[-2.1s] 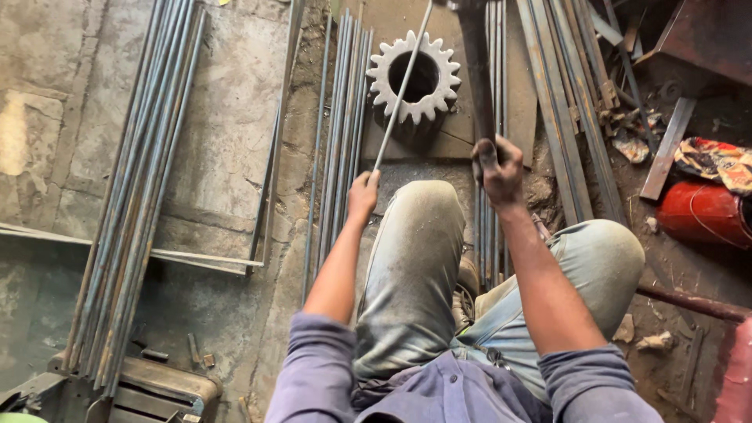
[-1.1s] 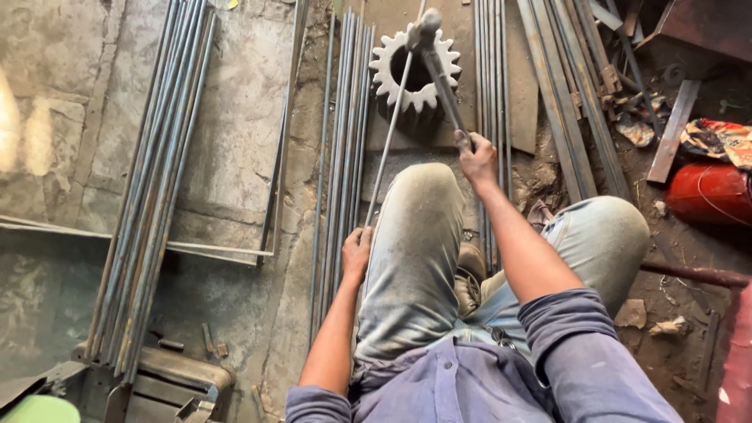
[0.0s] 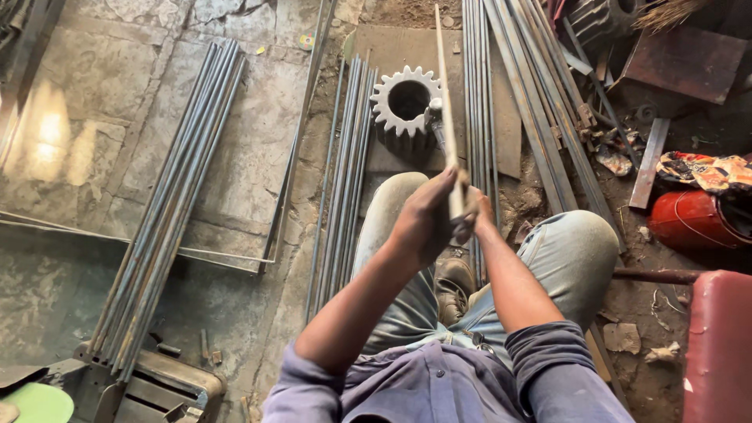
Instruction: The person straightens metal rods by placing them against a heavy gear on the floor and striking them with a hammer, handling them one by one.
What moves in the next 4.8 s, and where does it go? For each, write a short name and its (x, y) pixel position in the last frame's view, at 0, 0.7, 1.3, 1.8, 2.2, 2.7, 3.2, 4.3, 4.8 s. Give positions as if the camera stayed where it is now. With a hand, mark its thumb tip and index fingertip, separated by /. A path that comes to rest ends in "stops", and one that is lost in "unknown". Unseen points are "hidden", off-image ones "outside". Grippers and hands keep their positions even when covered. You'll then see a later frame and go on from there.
hammer: (444, 141) (436, 140) (441, 133) (425, 71) (430, 133) (438, 151) (441, 148) (448, 180) (429, 168)
thin metal rod: (445, 94) (468, 79) (371, 142) (380, 146) (377, 141) (418, 120) (453, 101) (457, 103) (473, 96)
left hand: (448, 169)/(464, 186) (478, 125)/(507, 131) (338, 236)/(341, 259) (342, 260)/(346, 275) (341, 259)/(345, 272) (404, 221)/(427, 196) (448, 216)/(460, 160) (450, 182)/(470, 158) (474, 125)/(499, 138)
right hand: (453, 196)/(465, 191) (452, 192)/(462, 190) (443, 186)/(451, 188) (432, 123)/(436, 131) (443, 185)/(452, 180) (455, 203)/(465, 193) (443, 196)/(455, 178) (455, 187)/(466, 175) (463, 184)/(458, 178)

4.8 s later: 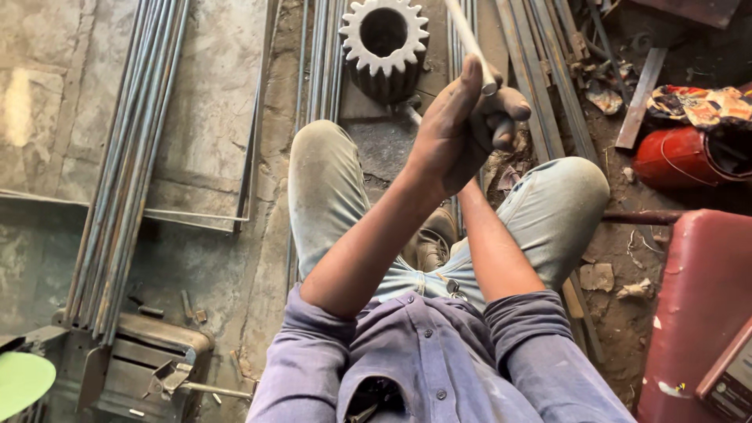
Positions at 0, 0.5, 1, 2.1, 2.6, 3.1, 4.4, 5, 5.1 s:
hammer: (415, 116) (414, 123) (412, 115) (417, 11) (360, 14) (396, 72) (400, 71) (400, 23) (397, 6)
thin metal rod: (462, 26) (449, 9) (370, 38) (359, 22) (350, 59) (344, 88) (348, 5) (354, 55) (359, 51)
left hand: (462, 65)/(492, 80) (456, 50)/(495, 69) (351, 157)/(357, 171) (347, 109)/(347, 114) (336, 161)/(335, 163) (321, 224)/(321, 226) (355, 46)/(401, 47) (344, 145)/(355, 152) (345, 138)/(356, 144)
right hand: (452, 134)/(446, 127) (465, 131)/(456, 120) (425, 162)/(430, 152) (419, 84)/(421, 87) (385, 63)/(392, 67) (407, 119)/(422, 106) (422, 142)/(429, 147) (416, 90)/(415, 111) (409, 74)/(409, 92)

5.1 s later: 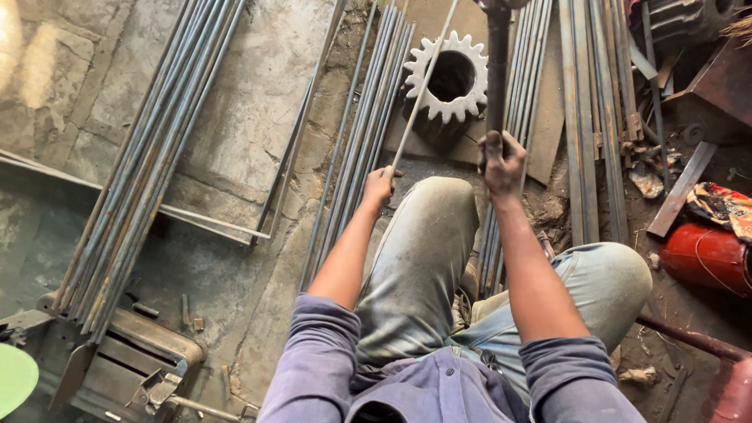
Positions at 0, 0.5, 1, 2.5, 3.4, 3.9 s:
hammer: (497, 65) (464, 130) (465, 149) (478, 121) (478, 131) (481, 128)
thin metal rod: (424, 85) (424, 88) (374, 141) hidden hidden hidden
thin metal rod: hidden hidden hidden hidden (111, 144) (86, 143)
left hand: (390, 168)/(400, 177) (387, 176)/(392, 186) (337, 280)/(336, 286) (174, 257)/(106, 251) (188, 265)/(119, 249) (170, 248)/(109, 238)
right hand: (494, 138)/(482, 151) (469, 184)/(473, 187) (460, 202)/(472, 200) (489, 185)/(492, 178) (492, 191)/(504, 184) (496, 188)/(504, 183)

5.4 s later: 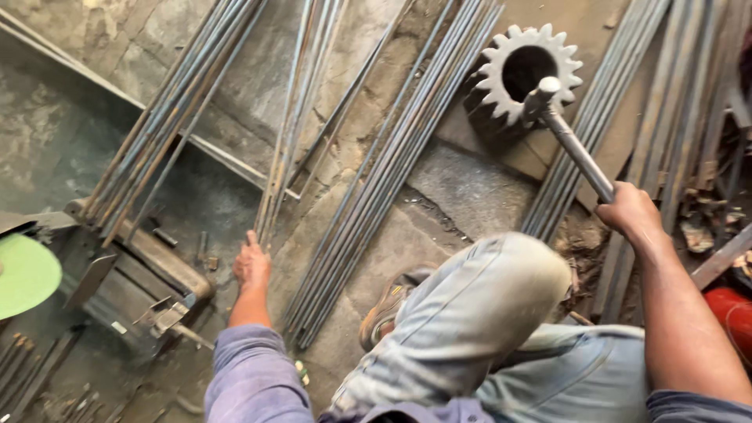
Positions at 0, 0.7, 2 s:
hammer: (572, 143) hidden (550, 250)
bunch of metal rods: (296, 112) (317, 134) (317, 151)
left hand: (269, 250)/(248, 230) (276, 240)/(265, 231) (431, 243)/(434, 248)
right hand: (603, 210)/(611, 198) (545, 226)/(555, 213) (553, 281)/(558, 264)

